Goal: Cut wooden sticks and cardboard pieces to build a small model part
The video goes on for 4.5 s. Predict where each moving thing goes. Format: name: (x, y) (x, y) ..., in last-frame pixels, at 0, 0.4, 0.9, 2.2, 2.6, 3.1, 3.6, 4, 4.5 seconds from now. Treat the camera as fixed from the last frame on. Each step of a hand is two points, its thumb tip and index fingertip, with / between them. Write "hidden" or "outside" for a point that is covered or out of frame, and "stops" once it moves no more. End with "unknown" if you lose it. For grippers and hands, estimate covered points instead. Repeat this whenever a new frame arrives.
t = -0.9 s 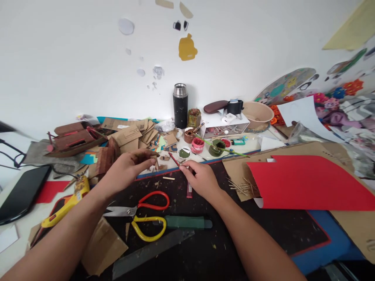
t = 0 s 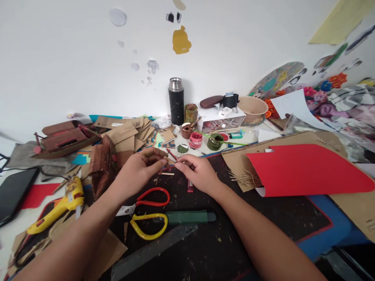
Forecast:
small cardboard scrap: (169, 162) (170, 160) (170, 163) (171, 168) (171, 165) (171, 166) (171, 168) (170, 176) (164, 162)
left hand: (171, 160)/(168, 161) (174, 161)/(172, 159) (175, 162)/(169, 169) (172, 173)/(171, 169) (167, 168)/(169, 167) (168, 169)/(173, 166) (169, 171)/(169, 173) (173, 177)/(174, 173) (174, 168)/(168, 168)
right hand: (175, 164)/(175, 166) (176, 164)/(175, 168) (173, 169)/(172, 173) (175, 164)/(179, 171) (176, 163)/(176, 168) (176, 163)/(176, 168) (174, 164)/(175, 170) (172, 166)/(179, 176) (171, 172)/(173, 174)

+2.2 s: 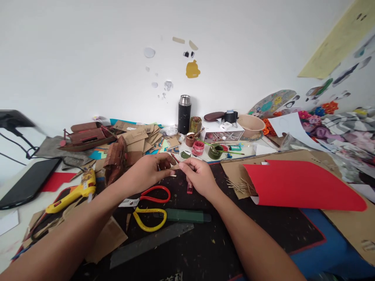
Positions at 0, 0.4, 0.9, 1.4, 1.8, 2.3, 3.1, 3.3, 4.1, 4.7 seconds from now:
small cardboard scrap: (175, 166) (175, 164) (175, 165) (175, 167) (173, 174) (170, 160) (170, 159) (172, 171) (158, 155) hidden
left hand: (175, 170)/(174, 168) (172, 166)/(173, 166) (173, 166)/(176, 165) (173, 168)/(173, 171) (176, 174)/(177, 171) (177, 166)/(172, 166) (175, 163)/(169, 167) (176, 172)/(171, 174) (157, 160)/(155, 161) (159, 147)/(158, 146)
right hand: (179, 163)/(181, 171) (180, 162)/(178, 168) (179, 162)/(179, 169) (178, 164)/(178, 170) (176, 164)/(181, 175) (174, 171)/(175, 173) (175, 168)/(174, 172) (176, 166)/(175, 171) (177, 165)/(177, 171) (173, 171)/(172, 175)

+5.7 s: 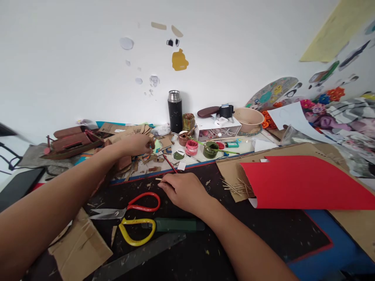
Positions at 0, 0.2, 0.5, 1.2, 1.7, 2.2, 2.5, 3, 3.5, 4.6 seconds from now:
left hand: (151, 151)/(152, 149) (151, 158)/(152, 156) (150, 153)/(151, 154) (151, 155)/(150, 157) (163, 144)/(163, 136) (152, 139)/(153, 139) (156, 137)/(159, 136) (171, 137)/(169, 133) (166, 130)/(163, 132) (147, 143)/(147, 134)
right hand: (159, 185)/(162, 185) (159, 186)/(162, 186) (159, 187)/(162, 187) (159, 187)/(162, 188) (159, 188)/(163, 188) (159, 188)/(163, 189) (158, 189)/(163, 188) (155, 191)/(162, 190) (158, 192)/(163, 190) (158, 195)/(163, 193)

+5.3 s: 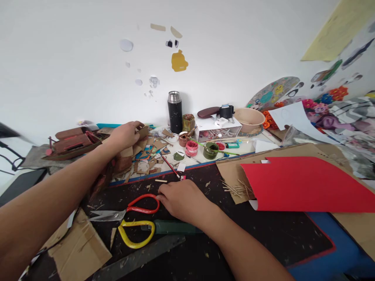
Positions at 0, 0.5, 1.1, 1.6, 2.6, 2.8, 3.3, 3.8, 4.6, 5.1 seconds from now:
small square cardboard piece: hidden hidden hidden hidden hidden hidden (150, 142) (152, 141) (165, 147) (165, 147)
left hand: (139, 134)/(142, 126) (146, 137)/(148, 136) (152, 136)/(153, 136) (151, 137)/(151, 137) (142, 135)/(144, 136) (144, 137)/(145, 136) (153, 146)/(151, 135) (154, 148)/(156, 135) (143, 132)/(150, 127) (138, 132)/(138, 135)
right hand: (157, 197)/(162, 195) (158, 198)/(162, 196) (158, 200)/(163, 196) (158, 200)/(163, 197) (158, 202)/(163, 198) (158, 202)/(164, 197) (158, 202)/(163, 198) (158, 203)/(163, 198) (158, 203)/(163, 198) (155, 205)/(159, 202)

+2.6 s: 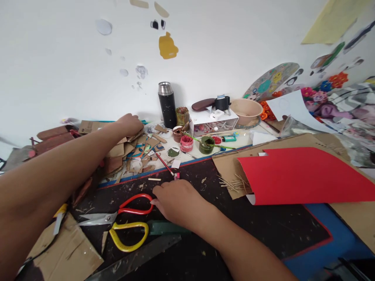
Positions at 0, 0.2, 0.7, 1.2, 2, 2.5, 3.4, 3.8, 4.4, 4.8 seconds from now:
small square cardboard piece: hidden hidden (143, 139) (144, 138) (159, 143) stops
left hand: (134, 132)/(137, 133) (137, 134)/(137, 132) (146, 143)/(144, 131) (147, 145)/(149, 131) (134, 129)/(142, 123) (128, 128)/(129, 132) (134, 142)/(138, 145) (128, 137)/(132, 140) unknown
right hand: (151, 202)/(158, 197) (152, 202)/(158, 196) (151, 202)/(158, 197) (152, 203)/(158, 197) (152, 203)/(158, 197) (148, 205)/(153, 202) (149, 207)/(150, 207) (148, 214)/(151, 209) stops

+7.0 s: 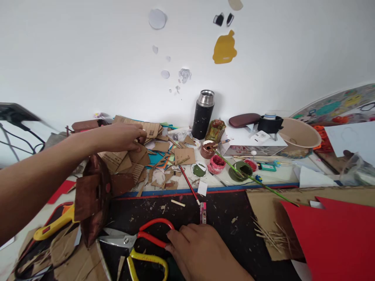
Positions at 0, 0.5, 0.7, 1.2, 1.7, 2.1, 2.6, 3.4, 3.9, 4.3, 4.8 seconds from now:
small square cardboard piece: (185, 156) (185, 156) (185, 156) (185, 156) (187, 155) (184, 156) (169, 158) (164, 181) stops
left hand: (137, 148)/(141, 146) (136, 141)/(139, 143) (137, 140)/(139, 142) (169, 161)/(176, 146) (181, 167)/(187, 148) (181, 164)/(186, 145) (166, 167)/(175, 144) (162, 198)/(170, 169) (159, 159)/(165, 154) (164, 151)/(168, 148) (163, 160)/(164, 151)
right hand: (168, 248)/(171, 241) (169, 248)/(172, 243) (170, 247)/(172, 242) (167, 248)/(170, 242) (163, 253)/(171, 246) (165, 254)/(171, 248) (166, 254)/(171, 247) (164, 254)/(170, 249) (166, 253)/(170, 248) (165, 256)/(170, 248) (169, 257)/(170, 248)

